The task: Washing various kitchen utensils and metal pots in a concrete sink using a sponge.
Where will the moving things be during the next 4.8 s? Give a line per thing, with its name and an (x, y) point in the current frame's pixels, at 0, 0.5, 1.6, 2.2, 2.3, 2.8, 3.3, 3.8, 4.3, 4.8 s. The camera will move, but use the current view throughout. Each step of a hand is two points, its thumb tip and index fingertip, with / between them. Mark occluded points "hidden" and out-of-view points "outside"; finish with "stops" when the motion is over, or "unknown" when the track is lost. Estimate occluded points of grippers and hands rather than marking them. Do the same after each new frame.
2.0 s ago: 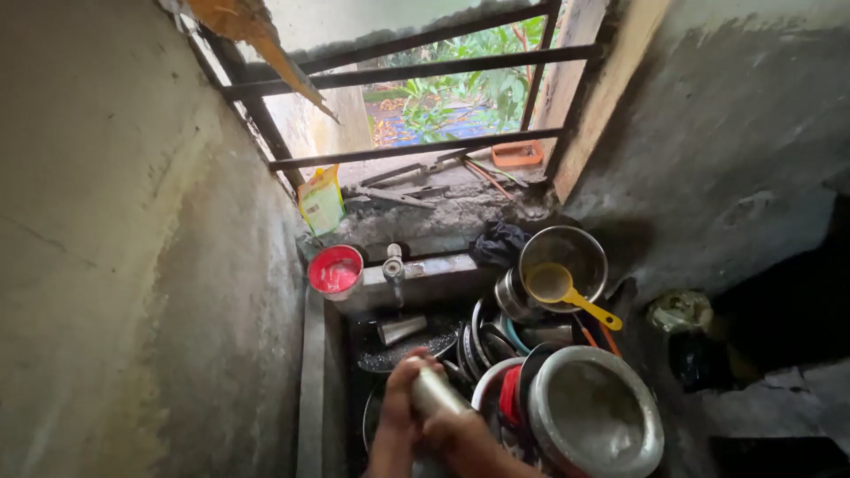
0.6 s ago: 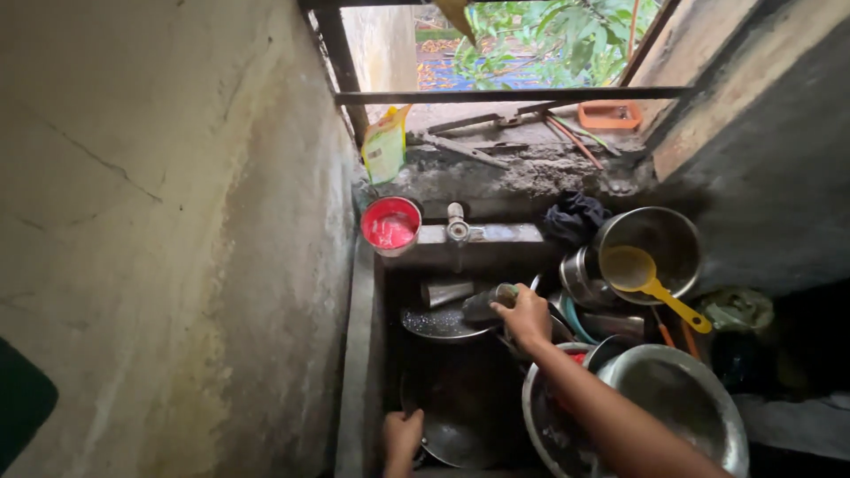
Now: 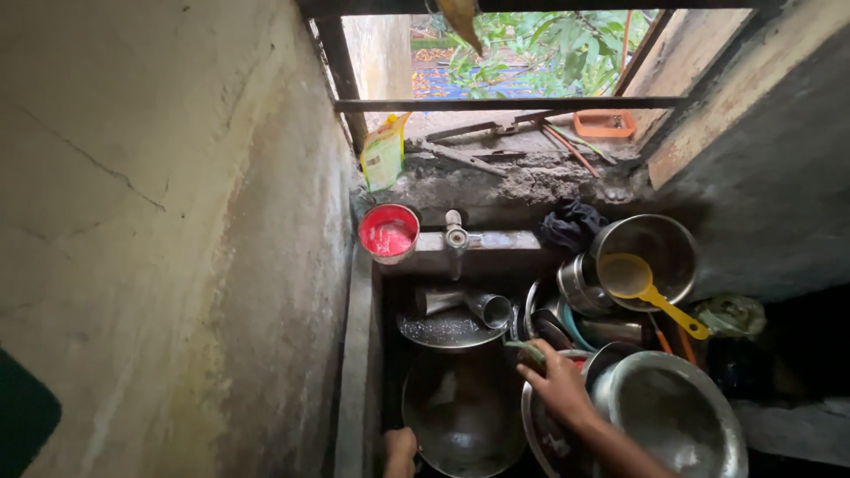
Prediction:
green sponge: (525, 353) (479, 356) hidden hidden hidden hidden (515, 360) (520, 343) (478, 355) (463, 360)
two-handled metal wok: (464, 412) (435, 416) (423, 442) (433, 434) (437, 422) (435, 390) (454, 383) (441, 359) (437, 364) (444, 353)
left hand: (408, 434)/(408, 438) (388, 414)/(390, 420) (383, 388)/(402, 396) outside outside (395, 457)/(370, 442) (406, 406)/(389, 398) (408, 377)/(392, 387) (411, 395)/(378, 392) (417, 376)/(403, 369)
right hand: (519, 365)/(524, 349) (484, 372)/(477, 348) outside outside outside outside (523, 381)/(511, 352) (527, 354)/(536, 324) (490, 354)/(488, 334) (454, 237)/(466, 225)

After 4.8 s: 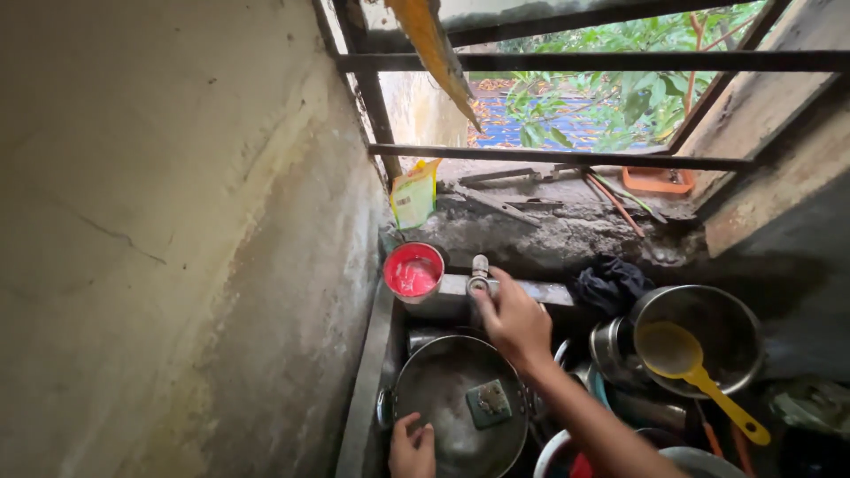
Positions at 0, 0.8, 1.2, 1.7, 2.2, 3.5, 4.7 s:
yellow dish soap pouch: (413, 197) (413, 197) (413, 197) (413, 197) (412, 200) (446, 413) (442, 412)
left hand: (430, 426)/(417, 416) (445, 409)/(440, 403) (465, 345)/(474, 341) (484, 316)/(486, 328) (435, 376)/(428, 376) (430, 390)/(439, 382) (422, 381)/(437, 385)
right hand: (475, 292)/(491, 279) (466, 311)/(461, 309) (479, 319)/(482, 319) (495, 251)/(495, 247) (423, 182)/(407, 165) (438, 389)/(443, 377) (487, 385)/(475, 384)

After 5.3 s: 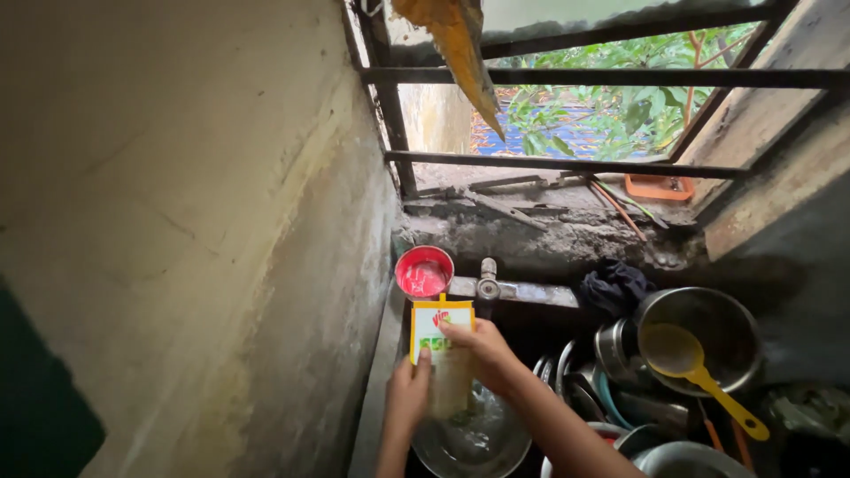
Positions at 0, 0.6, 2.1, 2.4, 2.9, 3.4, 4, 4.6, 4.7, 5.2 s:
yellow dish soap pouch: (444, 356) (407, 312) (451, 373) (476, 376) (488, 390) (500, 377) (478, 321) (437, 185) (438, 180) (437, 187)
left hand: (425, 349)/(432, 357) (405, 289)/(392, 300) (443, 349)/(442, 355) (467, 356)/(462, 353) (480, 369)/(478, 369) (489, 356)/(489, 353) (468, 305)/(473, 301) (414, 309)/(404, 298) (416, 325)/(407, 311) (427, 312)/(418, 300)
right hand: (443, 327)/(435, 325) (414, 281)/(402, 280) (500, 344)/(489, 338) (496, 345)/(488, 338) (502, 355)/(506, 352) (503, 351)/(514, 348) (500, 312)/(501, 289) (452, 194)/(455, 193) (453, 189)/(456, 188) (473, 222)/(472, 216)

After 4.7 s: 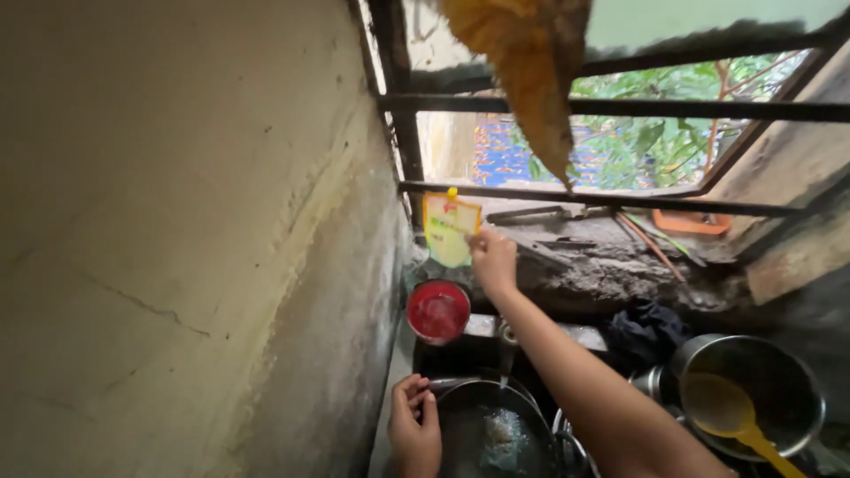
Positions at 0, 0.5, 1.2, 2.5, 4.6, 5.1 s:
green sponge: (502, 437) (502, 437) (491, 477) hidden (434, 328) (430, 319)
two-handled metal wok: (486, 436) (486, 436) (495, 477) outside hidden hidden
left hand: (429, 395)/(418, 378) (440, 380)/(430, 365) outside (449, 466)/(434, 462) unknown
right hand: (467, 239)/(470, 238) (493, 281)/(491, 273) outside/(478, 477) outside (439, 337)/(438, 317) (439, 332)/(431, 320)

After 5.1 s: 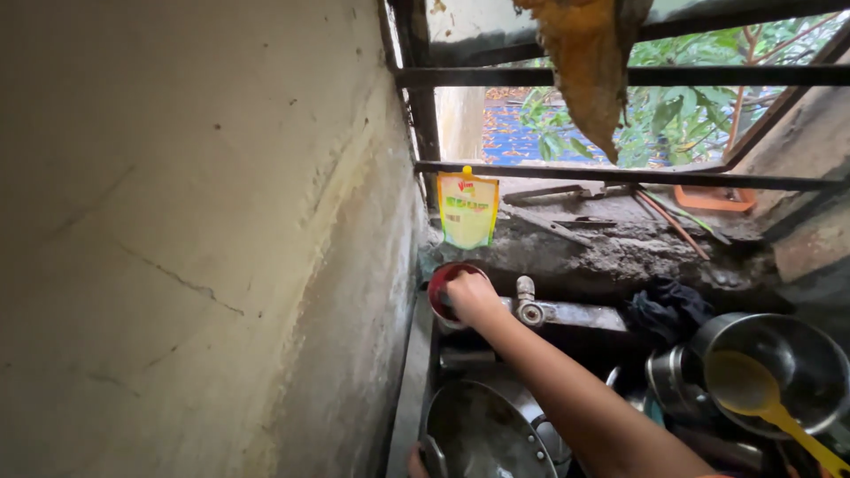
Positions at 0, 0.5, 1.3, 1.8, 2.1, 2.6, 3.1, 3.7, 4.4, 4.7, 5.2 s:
green sponge: (448, 295) (467, 341) outside outside outside outside outside outside outside outside outside
two-handled metal wok: hidden (485, 472) outside outside outside outside outside outside outside outside outside
right hand: (457, 308)/(448, 296) (469, 351)/(457, 326) outside outside outside outside outside outside outside outside outside

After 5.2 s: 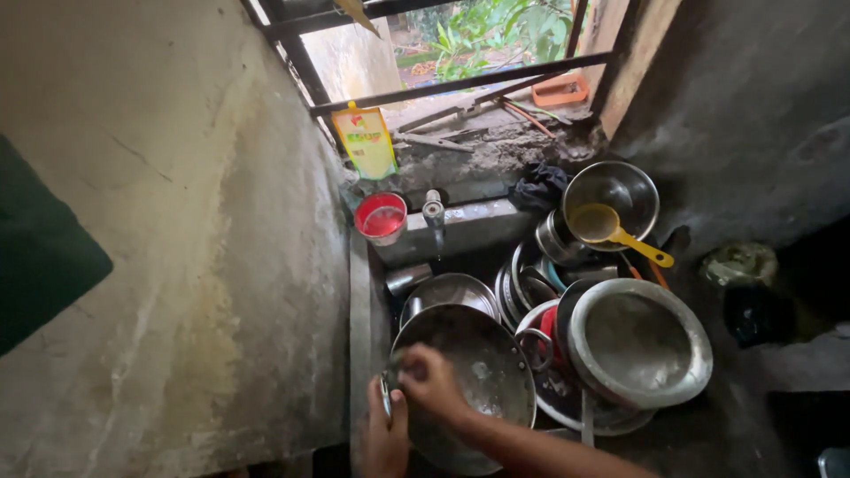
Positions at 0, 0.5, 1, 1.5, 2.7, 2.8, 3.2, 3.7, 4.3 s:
green sponge: (402, 368) (424, 355) (428, 407) (464, 419) (445, 283) stops
two-handled metal wok: (461, 386) (462, 386) (458, 385) (460, 386) (436, 310) (434, 303) (407, 273) (390, 257) (396, 247)
steel basin stacked with pots: (611, 353) (611, 353) (611, 353) (611, 353) (579, 340) (575, 336) (502, 322) (462, 316) (460, 307)
left hand: (396, 392)/(381, 376) (403, 415)/(383, 368) (402, 414)/(379, 365) (403, 412)/(378, 372) (370, 352)/(349, 332) (366, 348)/(352, 329) (347, 330)/(322, 317) (337, 315)/(299, 305) (341, 301)/(315, 290)
right hand: (402, 389)/(401, 375) (416, 371)/(419, 355) (437, 417)/(428, 390) (475, 424)/(477, 402) (629, 379)/(640, 364) (622, 375)/(624, 369) (547, 345)/(560, 329) (507, 320)/(518, 309) (486, 318)/(488, 313)

